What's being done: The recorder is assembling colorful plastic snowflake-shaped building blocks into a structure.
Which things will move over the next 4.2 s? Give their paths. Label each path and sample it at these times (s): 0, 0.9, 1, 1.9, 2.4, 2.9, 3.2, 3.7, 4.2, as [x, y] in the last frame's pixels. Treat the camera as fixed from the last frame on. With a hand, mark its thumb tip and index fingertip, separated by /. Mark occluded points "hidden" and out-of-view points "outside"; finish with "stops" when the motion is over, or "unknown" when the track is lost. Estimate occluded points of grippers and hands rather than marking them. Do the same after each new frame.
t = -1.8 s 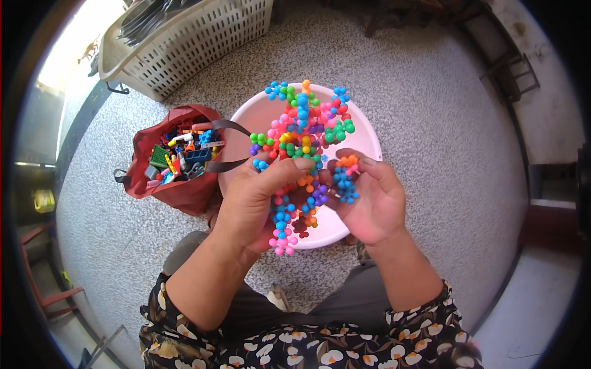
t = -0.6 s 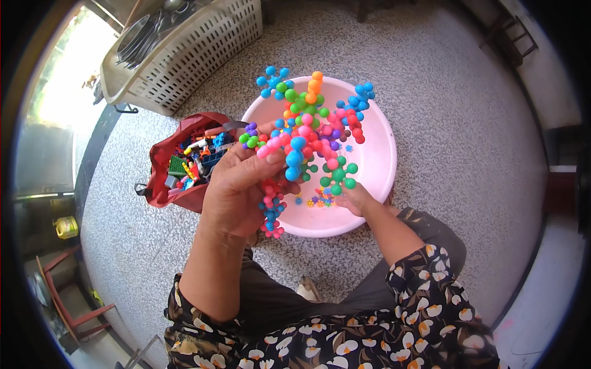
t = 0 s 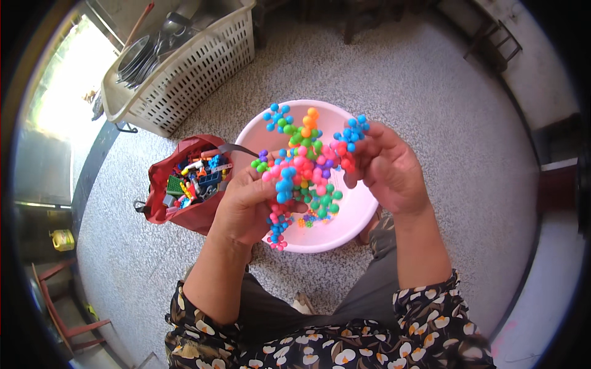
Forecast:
large multicolored snowflake block structure: [305, 164] [323, 170] [310, 169] [297, 149] [275, 156] [266, 150] [272, 153] [270, 154] [277, 152]
red, pink and blue block cluster: [278, 229] [336, 239] [339, 233] [359, 193] [352, 190] [349, 184] [349, 179] [347, 183] [373, 176]
left hand: [278, 180]/[295, 156] [317, 194]/[320, 165] [318, 192]/[320, 156] [263, 186]/[273, 131] [264, 201]/[240, 119] [245, 163]/[260, 127] [268, 178]/[249, 121] [245, 163]/[271, 124] [241, 177]/[288, 126]
right hand: [377, 157]/[355, 130] [389, 147]/[377, 129] [398, 139]/[384, 125] [334, 175]/[323, 150] [355, 184]/[332, 145] [364, 186]/[340, 149] [348, 190]/[338, 154] [354, 189]/[335, 162] [386, 188]/[357, 149]

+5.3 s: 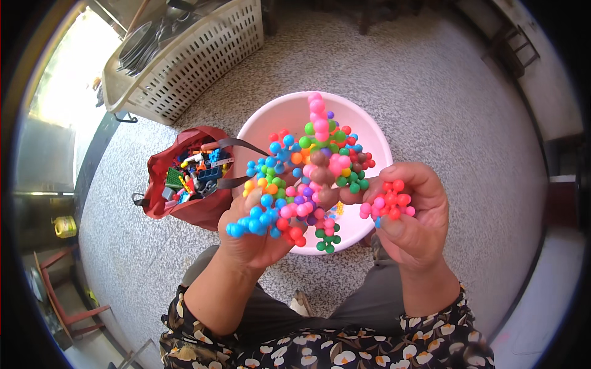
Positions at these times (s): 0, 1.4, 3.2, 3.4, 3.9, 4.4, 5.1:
large multicolored snowflake block structure: [309, 175] [313, 225] [305, 232] [305, 233] [299, 239] [293, 238] [289, 236]
red, pink and blue block cluster: [388, 205] [388, 215] [368, 232] [368, 232] [356, 239] [341, 242] [331, 238]
left hand: [252, 202]/[290, 151] [255, 232]/[314, 152] [286, 265]/[295, 160] [275, 250]/[299, 161] [301, 240]/[306, 181] [304, 245]/[304, 190] [303, 239]/[303, 189]
right hand: [385, 232]/[387, 178] [383, 239]/[373, 192] [358, 233]/[352, 195] [358, 236]/[352, 199] [354, 241]/[342, 206] [344, 242]/[330, 213] [336, 238]/[321, 210]

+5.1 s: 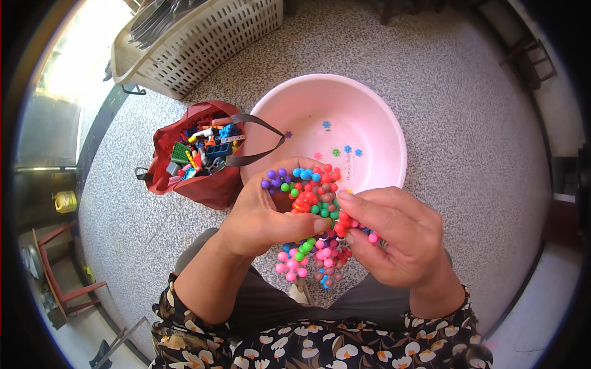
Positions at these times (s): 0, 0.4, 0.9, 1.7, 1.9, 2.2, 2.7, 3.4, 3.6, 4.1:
large multicolored snowflake block structure: [309, 221] [321, 214] [318, 200] [367, 171] [383, 173] [397, 166] [336, 213] [297, 148] [238, 109] [227, 124]
red, pink and blue block cluster: [356, 227] [366, 215] [385, 172] [405, 131] [411, 131] [431, 131] [402, 171] [331, 84] [251, 45] [247, 50]
left hand: [324, 225]/[327, 171] [331, 213]/[333, 168] [272, 155]/[323, 158] [277, 131]/[336, 122] [280, 137]/[343, 124] [326, 153]/[364, 163] [316, 167]/[378, 173] [235, 118]/[307, 92] [196, 108]/[241, 60] [182, 106]/[232, 68]
right hand: [358, 227]/[350, 195] [362, 219]/[356, 182] [452, 163]/[406, 145] [426, 138]/[384, 121] [432, 153]/[395, 119] [433, 161]/[401, 123] [412, 218]/[387, 130] [387, 145]/[373, 139] [360, 178]/[359, 178] [334, 214]/[334, 197]

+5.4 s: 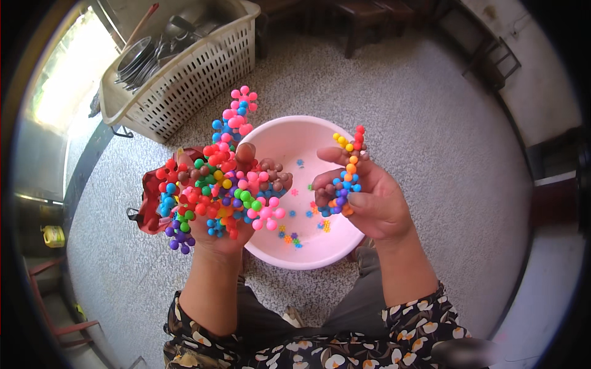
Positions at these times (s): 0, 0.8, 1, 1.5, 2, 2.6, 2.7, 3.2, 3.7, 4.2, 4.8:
large multicolored snowflake block structure: [214, 189] [258, 191] [255, 192] [255, 206] [275, 220] [287, 229] [290, 225] [289, 231] [290, 203] [297, 206] [296, 208]
red, pink and blue block cluster: [234, 118] [278, 131] [276, 132] [277, 143] [309, 154] [326, 165] [328, 165] [328, 174] [315, 148] [307, 146] [297, 141]
yellow, red, orange and blue block chain: [347, 173] [382, 239] [376, 241] [377, 247] [393, 209] [377, 205] [379, 204] [378, 200] [376, 196] [407, 219] [359, 228]
left hand: [184, 166]/[223, 136] [222, 154]/[277, 147] [220, 152]/[279, 153] [212, 158]/[269, 165] [202, 189]/[255, 170] [209, 206]/[273, 179] [211, 201]/[281, 174] [199, 181]/[316, 161] [215, 194]/[297, 167] [253, 201]/[293, 170] [277, 222]/[290, 157]
right hand: [361, 195]/[328, 154] [399, 249]/[340, 203] [402, 257]/[331, 224] [392, 269]/[355, 228] [406, 224]/[368, 184] [391, 216]/[357, 183] [391, 215]/[357, 177] [386, 215]/[356, 175] [384, 208]/[360, 173] [386, 232]/[401, 193] [342, 239]/[362, 206]

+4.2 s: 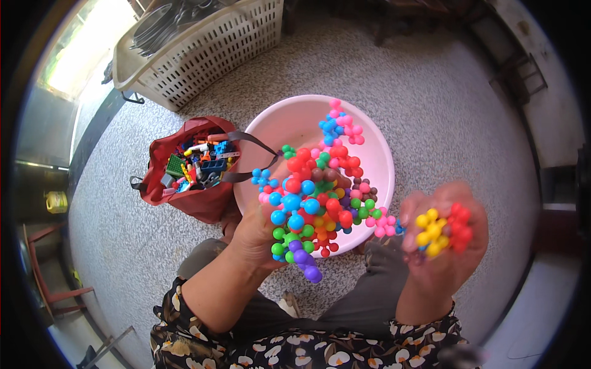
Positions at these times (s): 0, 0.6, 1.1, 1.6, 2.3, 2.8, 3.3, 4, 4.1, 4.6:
large multicolored snowflake block structure: [319, 198] [320, 202] [323, 201] [316, 196] [313, 196] [311, 194] [311, 193] [311, 189] [314, 184] [297, 159]
red, pink and blue block cluster: [338, 129] [331, 122] [332, 122] [321, 121] [317, 125] [313, 125] [314, 126] [313, 127] [318, 130] [325, 118]
yellow, red, orange and blue block chain: [440, 231] [388, 233] [382, 230] [375, 224] [370, 224] [366, 220] [364, 220] [361, 213] [366, 201] [346, 180]
left hand: [269, 189]/[316, 155] [300, 222]/[316, 140] [214, 198]/[313, 144] [274, 183]/[308, 143] [296, 186]/[303, 144] [289, 187]/[300, 146] [291, 188]/[303, 148] [287, 180]/[308, 148] [280, 170]/[312, 144] [249, 142]/[306, 126]
right hand: [419, 245]/[441, 202] [368, 245]/[400, 212] [364, 246]/[391, 212] [361, 237]/[383, 208] [354, 239]/[378, 213] [353, 235]/[374, 210] [354, 234]/[373, 210] [349, 230]/[368, 199] [351, 221]/[371, 186] [391, 164]/[372, 156]

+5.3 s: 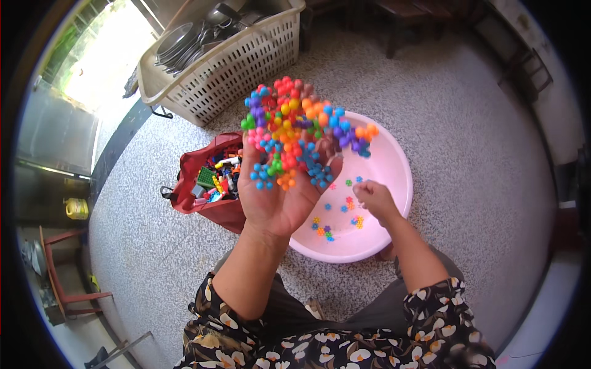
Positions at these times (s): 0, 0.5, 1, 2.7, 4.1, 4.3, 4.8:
large multicolored snowflake block structure: [294, 131] [266, 135] [305, 164] [360, 153] [361, 154] [364, 156] [360, 165]
red, pink and blue block cluster: hidden hidden hidden [299, 154] [299, 140] [314, 134] [309, 150]
yellow, red, orange and blue block chain: [338, 125] [318, 149] [345, 163] hidden hidden hidden hidden
left hand: [241, 135]/[297, 112] [209, 154]/[259, 130] [263, 197]/[291, 163] [345, 216]/[368, 171] [285, 162]/[349, 155] [299, 172]/[333, 154] [318, 170]/[346, 168]
right hand: [354, 191]/[353, 191] [340, 208]/[342, 207] [331, 231]/[329, 224] [371, 153]/[347, 135] [398, 136]/[367, 128] [407, 136]/[371, 123] [412, 135]/[376, 123]

